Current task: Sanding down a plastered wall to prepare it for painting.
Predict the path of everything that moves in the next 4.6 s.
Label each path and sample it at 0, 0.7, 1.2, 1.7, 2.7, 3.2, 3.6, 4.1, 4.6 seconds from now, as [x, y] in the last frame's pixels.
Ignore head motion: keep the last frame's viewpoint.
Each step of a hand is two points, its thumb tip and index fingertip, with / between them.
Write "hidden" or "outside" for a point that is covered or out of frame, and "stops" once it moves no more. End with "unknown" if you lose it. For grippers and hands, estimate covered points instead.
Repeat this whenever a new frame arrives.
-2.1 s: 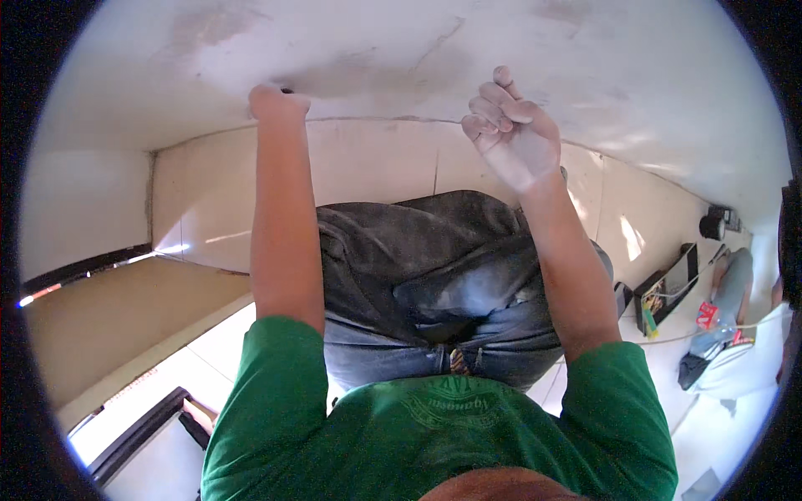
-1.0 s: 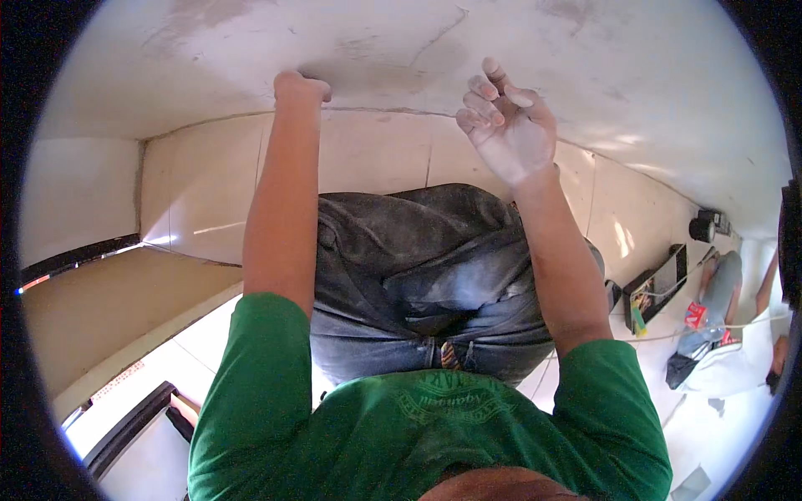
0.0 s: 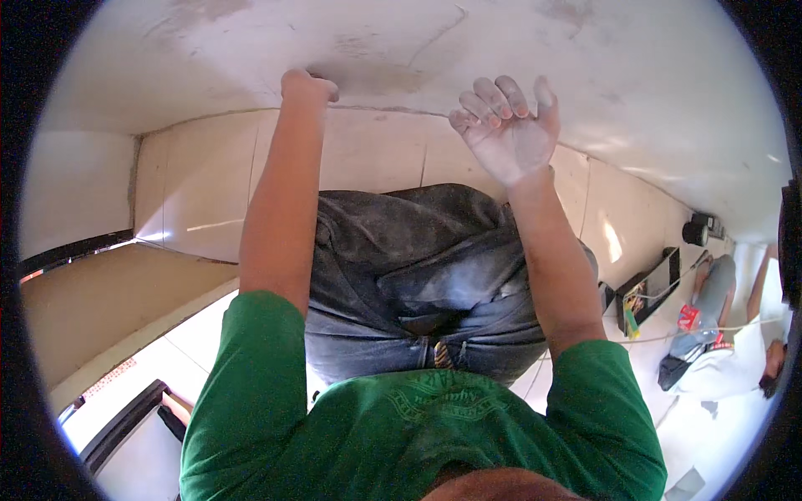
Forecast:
left hand: [312, 74]/[317, 73] [321, 70]/[320, 74] [326, 59]/[327, 65] [324, 77]/[316, 77] [334, 80]/[315, 76] [327, 63]/[321, 70] [329, 56]/[336, 74] [329, 73]/[321, 74] [336, 62]/[334, 65]
right hand: [542, 75]/[529, 114] [536, 82]/[531, 112] [482, 120]/[488, 64] [495, 105]/[482, 65] [426, 174]/[419, 131] [451, 133]/[423, 82] [441, 121]/[421, 85] [446, 119]/[427, 85] [442, 126]/[429, 83]

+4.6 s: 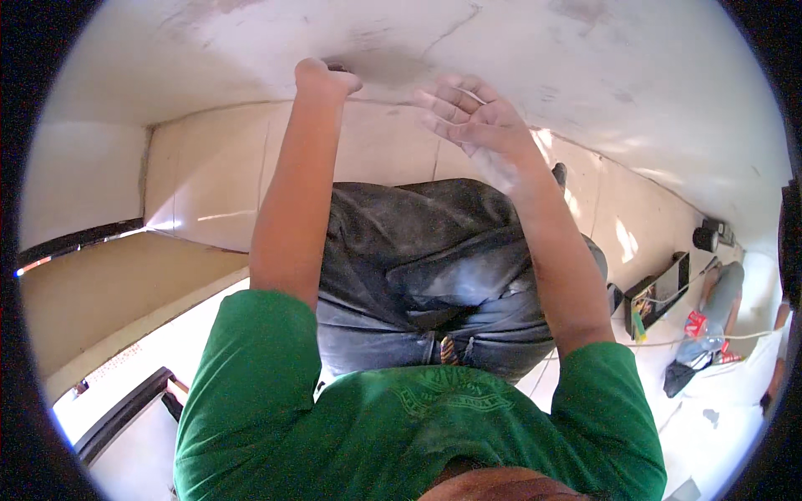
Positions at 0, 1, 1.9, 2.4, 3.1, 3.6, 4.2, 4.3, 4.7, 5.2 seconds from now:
left hand: [349, 56]/[348, 59] [354, 83]/[337, 71] [342, 72]/[333, 70] [355, 62]/[348, 62] [353, 74]/[339, 68] [347, 81]/[335, 69] [352, 80]/[328, 69] [358, 74]/[334, 69] [356, 56]/[342, 66] [349, 58]/[347, 69]
right hand: [454, 119]/[441, 77] [521, 71]/[453, 53] [541, 69]/[455, 52] [466, 96]/[442, 63] [440, 141]/[432, 112] [443, 172]/[444, 145] [445, 175]/[445, 149] [444, 177]/[442, 151] [419, 157]/[403, 124] [418, 159]/[399, 129]

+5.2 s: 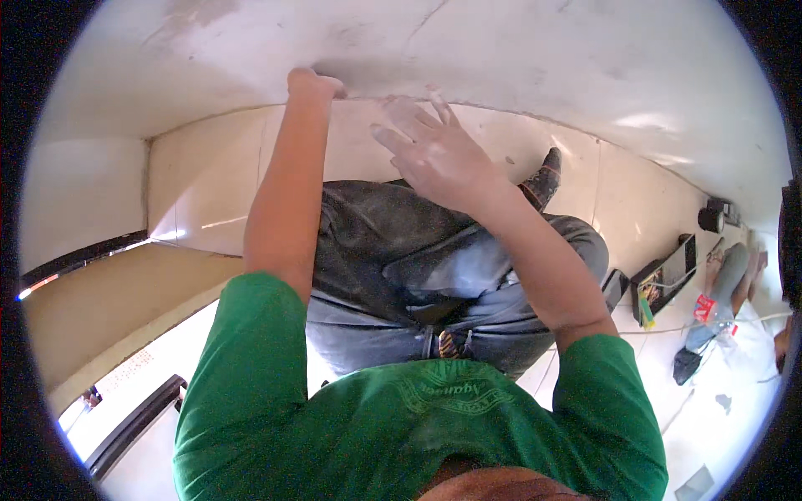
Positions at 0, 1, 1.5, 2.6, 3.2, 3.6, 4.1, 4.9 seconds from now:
reddish-brown sandpaper piece: [318, 74] [327, 74] [321, 71] [399, 71] [464, 78] [474, 66] [449, 77] [468, 134]
left hand: [333, 57]/[333, 68] [321, 60]/[327, 70] [342, 71]/[334, 72] [373, 52]/[400, 50] [457, 66]/[479, 80] [387, 133]/[370, 137] [281, 152]/[292, 158] [402, 98]/[396, 98]
right hand: [403, 153]/[381, 124] [377, 159]/[345, 119] [380, 158]/[347, 126] [424, 129]/[410, 107] [516, 48]/[468, 49] [500, 50]/[476, 34] [451, 77]/[439, 67] [468, 143]/[470, 118]

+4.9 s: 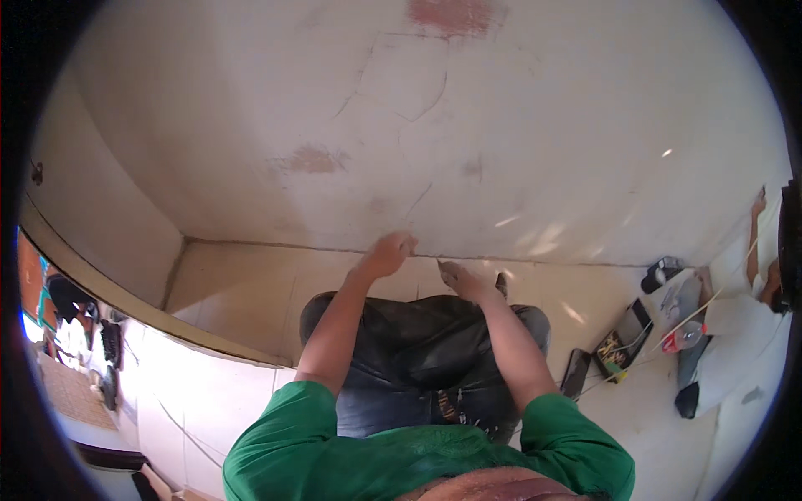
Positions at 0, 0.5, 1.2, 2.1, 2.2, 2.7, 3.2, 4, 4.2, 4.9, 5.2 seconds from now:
left hand: [409, 240]/[405, 243] [416, 259]/[408, 259] [459, 431]/[455, 416] [535, 390]/[531, 418] [525, 390]/[509, 421] [497, 395]/[470, 415] [456, 439]/[432, 431] [458, 377]/[440, 365] [457, 366]/[439, 381] [468, 355]/[468, 351] [448, 277]/[440, 283]

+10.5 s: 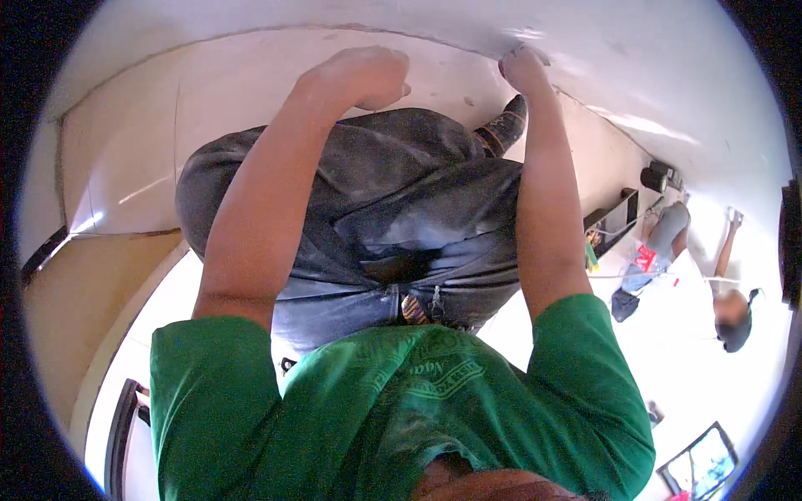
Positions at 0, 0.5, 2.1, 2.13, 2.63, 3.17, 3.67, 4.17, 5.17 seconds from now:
reddish-brown sandpaper piece: [523, 59] [527, 47] [510, 57] [510, 58] [522, 48] [521, 43] [510, 51] [517, 54] [510, 44]
right hand: [506, 53]/[512, 60] [509, 44]/[511, 42] [505, 49]/[511, 51] [507, 50]/[514, 51] [521, 54]/[526, 61] [507, 50]/[511, 54] [513, 49]/[519, 53] [508, 57]/[512, 61] [498, 41]/[505, 37]

